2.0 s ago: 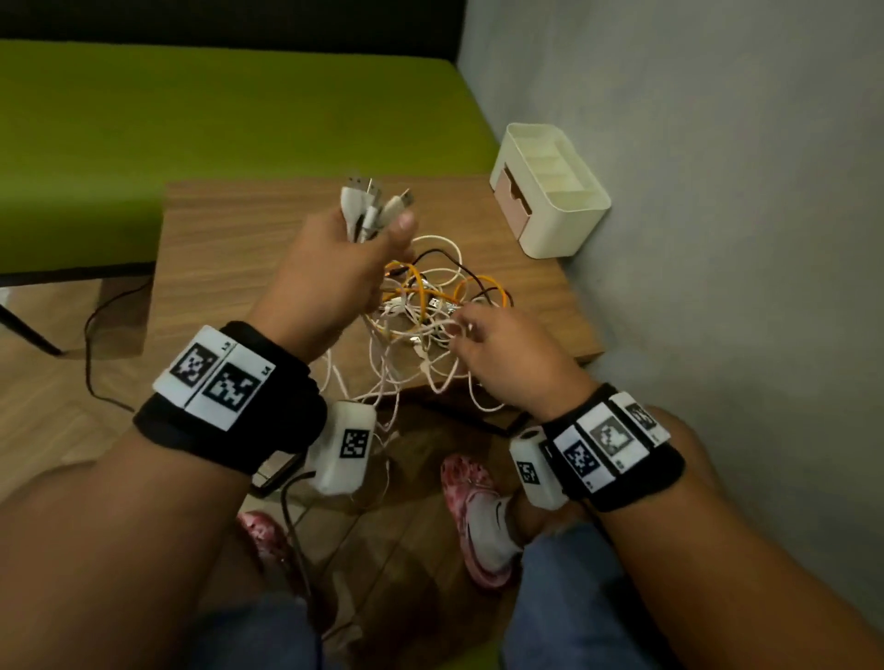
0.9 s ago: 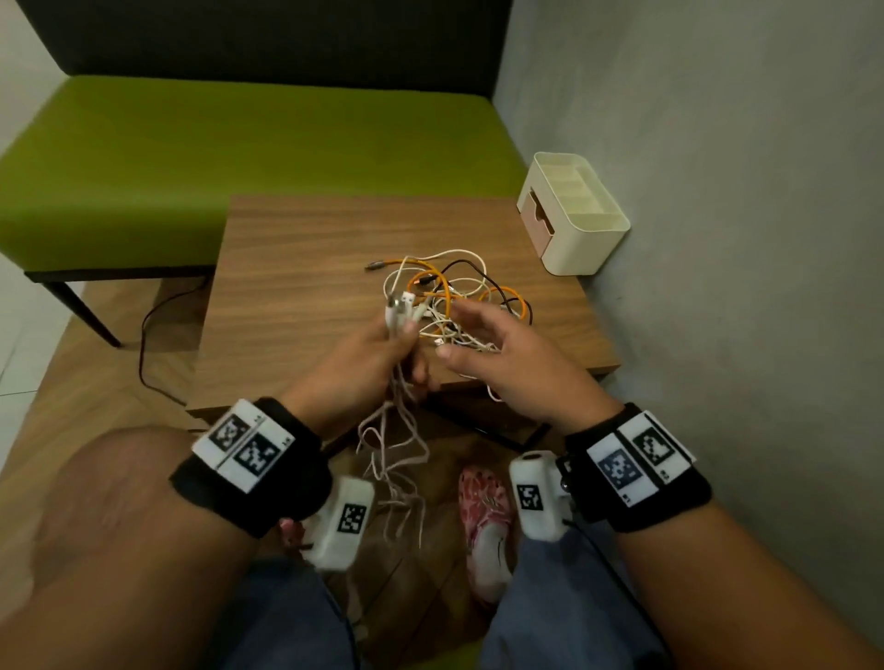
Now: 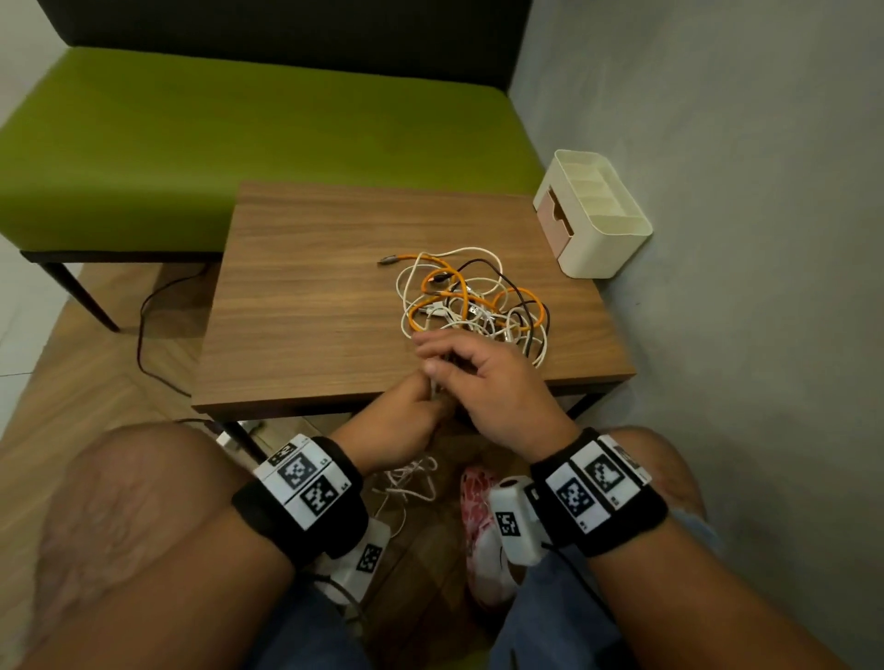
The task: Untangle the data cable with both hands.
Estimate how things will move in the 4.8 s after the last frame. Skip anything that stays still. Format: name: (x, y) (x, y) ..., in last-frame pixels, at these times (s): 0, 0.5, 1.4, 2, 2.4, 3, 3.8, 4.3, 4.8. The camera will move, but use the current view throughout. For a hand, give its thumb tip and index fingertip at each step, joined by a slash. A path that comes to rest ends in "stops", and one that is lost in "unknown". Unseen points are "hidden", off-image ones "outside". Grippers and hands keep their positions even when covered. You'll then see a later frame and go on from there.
bundle of white USB cables: (432, 387) (399, 306) (387, 227) (408, 236) (423, 234) (407, 222) (392, 204) (370, 199) (442, 258)
tangle of white, orange and black cables: (470, 300) (455, 300) (459, 275) (453, 260) (467, 246) (459, 254) (451, 249) (447, 263) (460, 262)
left hand: (460, 396)/(477, 389) (400, 307)/(419, 331) (384, 225)/(396, 251) (408, 236)/(423, 261) (426, 233)/(449, 256) (420, 220)/(434, 249) (393, 200)/(408, 234) (374, 199)/(384, 227) (463, 278)/(453, 279)
right hand: (432, 365)/(419, 351) (477, 321)/(470, 321) (446, 353)/(435, 340) (447, 271)/(451, 253) (440, 275)/(440, 260) (434, 292)/(445, 297) (439, 279)/(438, 250) (453, 292)/(459, 302) (462, 271)/(461, 272)

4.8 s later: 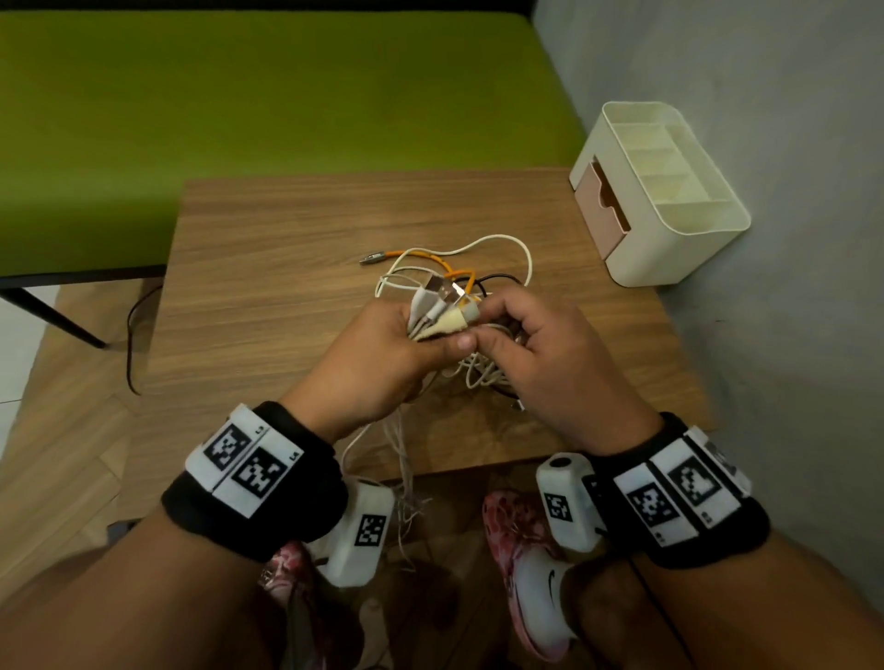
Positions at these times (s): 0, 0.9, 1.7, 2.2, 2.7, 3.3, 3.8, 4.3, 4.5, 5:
bundle of white USB cables: (439, 312) (355, 262) (356, 272) (368, 278) (295, 255) (414, 310) (410, 316) (304, 242) (347, 262) (257, 222)
tangle of white, orange and black cables: (467, 311) (461, 313) (446, 310) (448, 310) (452, 314) (444, 348) (455, 330) (444, 306) (441, 311) (426, 310)
left hand: (473, 342)/(456, 345) (390, 278)/(388, 297) (420, 292)/(393, 314) (423, 292)/(417, 307) (341, 257)/(333, 266) (443, 332)/(437, 338) (437, 341)/(410, 359) (352, 251)/(355, 277) (384, 276)/(385, 302) (311, 221)/(311, 243)
right hand: (471, 326)/(470, 326) (475, 389)/(478, 283) (456, 334)/(451, 343) (454, 318)/(474, 351) (483, 359)/(476, 358) (454, 313)/(447, 318) (479, 311)/(464, 313) (487, 322)/(500, 307) (479, 338)/(480, 285) (450, 338)/(448, 351)

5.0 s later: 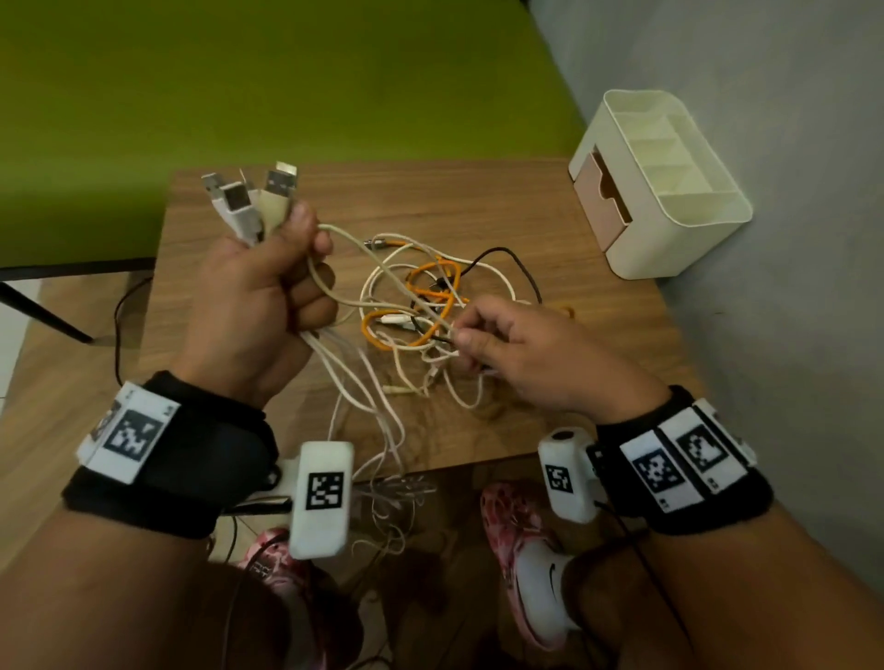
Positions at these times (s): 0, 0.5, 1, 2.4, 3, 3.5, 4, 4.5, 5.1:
bundle of white USB cables: (254, 213) (286, 230) (428, 297) (316, 236) (420, 294) (345, 246) (335, 233) (414, 280) (250, 192)
tangle of white, orange and black cables: (428, 304) (455, 305) (449, 321) (444, 300) (463, 317) (445, 304) (446, 310) (435, 322) (439, 311)
left hand: (310, 211)/(311, 235) (329, 235)/(349, 249) (454, 312)/(449, 333) (360, 230)/(366, 245) (449, 310)/(428, 339) (383, 261)/(370, 295) (389, 247)/(372, 284) (436, 295)/(432, 312) (308, 197)/(313, 223)
right hand: (454, 332)/(451, 346) (483, 322)/(482, 326) (462, 314)/(461, 314) (467, 320)/(469, 333) (457, 309)/(454, 305) (503, 307)/(485, 281) (477, 296)/(473, 316) (463, 309)/(465, 315) (496, 318)/(492, 311)

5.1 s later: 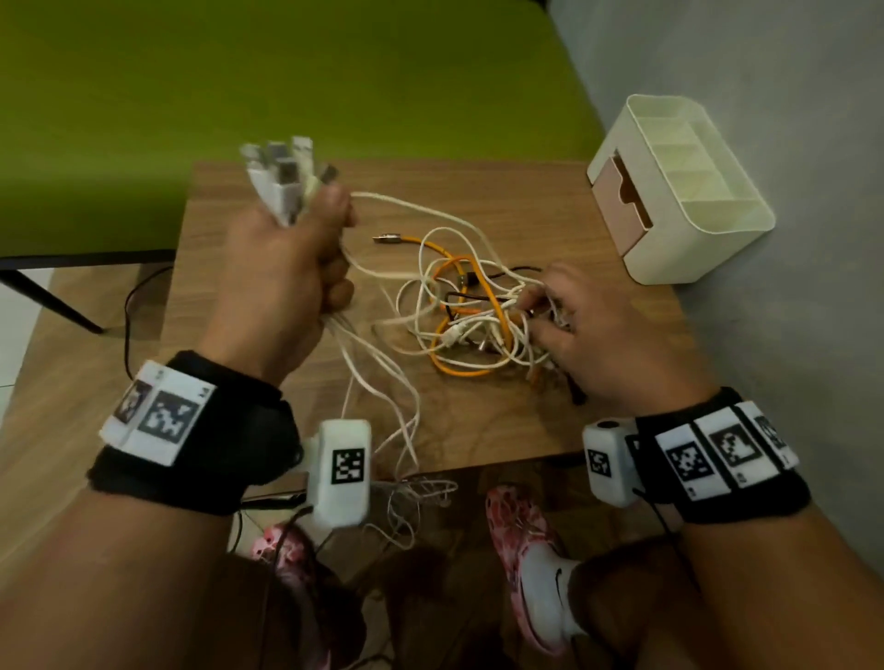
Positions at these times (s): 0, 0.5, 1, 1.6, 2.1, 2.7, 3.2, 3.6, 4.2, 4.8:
bundle of white USB cables: (286, 187) (419, 253) (378, 242) (443, 282) (367, 242) (437, 327) (434, 632) hidden (380, 510) (492, 586)
tangle of white, orange and black cables: (472, 309) (479, 319) (466, 310) (479, 322) (464, 310) (592, 550) outside stops
left hand: (340, 192)/(347, 219) (440, 254)/(435, 270) (413, 254)/(400, 276) (453, 292)/(436, 321) (380, 247)/(375, 264) (486, 358)/(455, 399) (435, 604)/outside unknown
right hand: (519, 319)/(515, 312) (503, 298)/(487, 298) (507, 304)/(503, 292) (500, 300)/(485, 291) (502, 323)/(495, 280) (496, 404)/(492, 399) outside/(574, 544) outside/(480, 601) outside/(452, 617) (484, 594)/(462, 526)

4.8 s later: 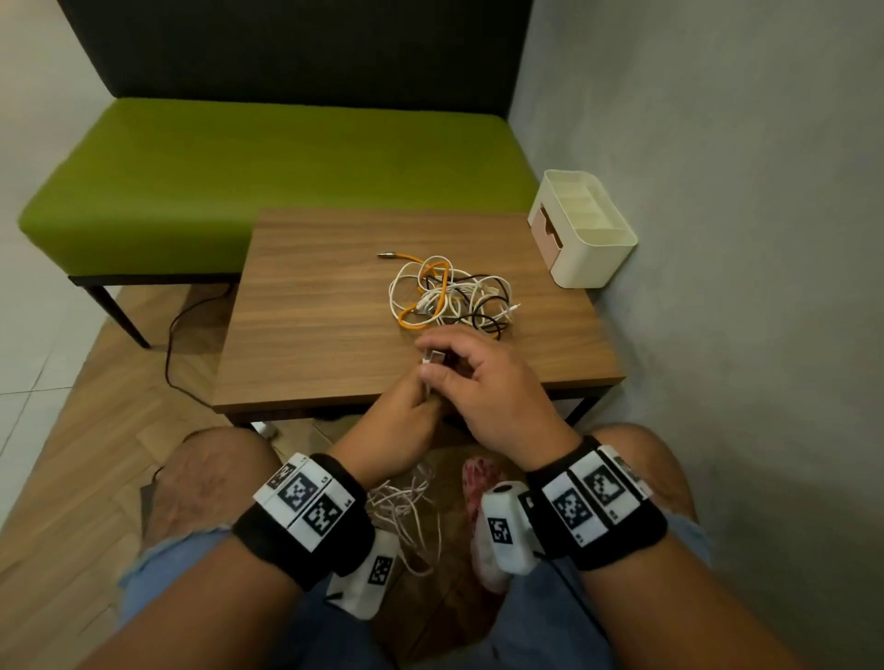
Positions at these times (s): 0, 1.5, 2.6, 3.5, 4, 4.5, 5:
bundle of white USB cables: (431, 370) (374, 245) (390, 241) (363, 227) (379, 230) (348, 214) (355, 224)
tangle of white, orange and black cables: (450, 296) (418, 274) (423, 258) (444, 273) (417, 256) (436, 251) (469, 254)
left hand: (452, 388)/(477, 369) (386, 248)/(383, 261) (404, 241)/(412, 254) (370, 227)/(383, 240) (387, 231)/(399, 245) (353, 211)/(369, 226) (360, 223)/(375, 240)
right hand: (425, 363)/(416, 337) (426, 291)/(430, 283) (432, 238)/(432, 242) (460, 247)/(460, 249) (416, 252)/(414, 232) (408, 292)/(416, 289) (391, 274)/(390, 253)

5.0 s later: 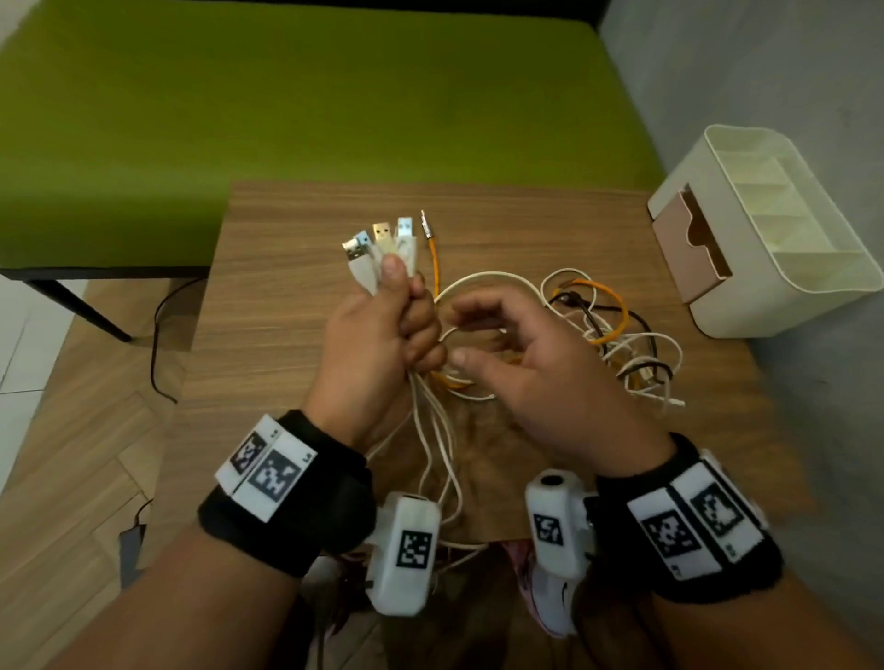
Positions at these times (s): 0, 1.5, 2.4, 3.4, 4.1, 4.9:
bundle of white USB cables: (381, 257) (383, 286) (348, 259) (337, 253) (450, 313) (360, 264)
tangle of white, orange and black cables: (608, 332) (604, 302) (608, 312) (605, 302) (617, 308) (607, 311)
left hand: (391, 252)/(420, 291) (410, 318)/(405, 337) (395, 273)/(398, 301) (386, 267)/(388, 293) (454, 330)/(445, 354) (392, 276)/(395, 302)
right hand: (449, 356)/(447, 312) (496, 324)/(486, 294) (503, 318)/(501, 341) (535, 305)/(545, 316) (486, 322)/(483, 324) (503, 323)/(510, 305)

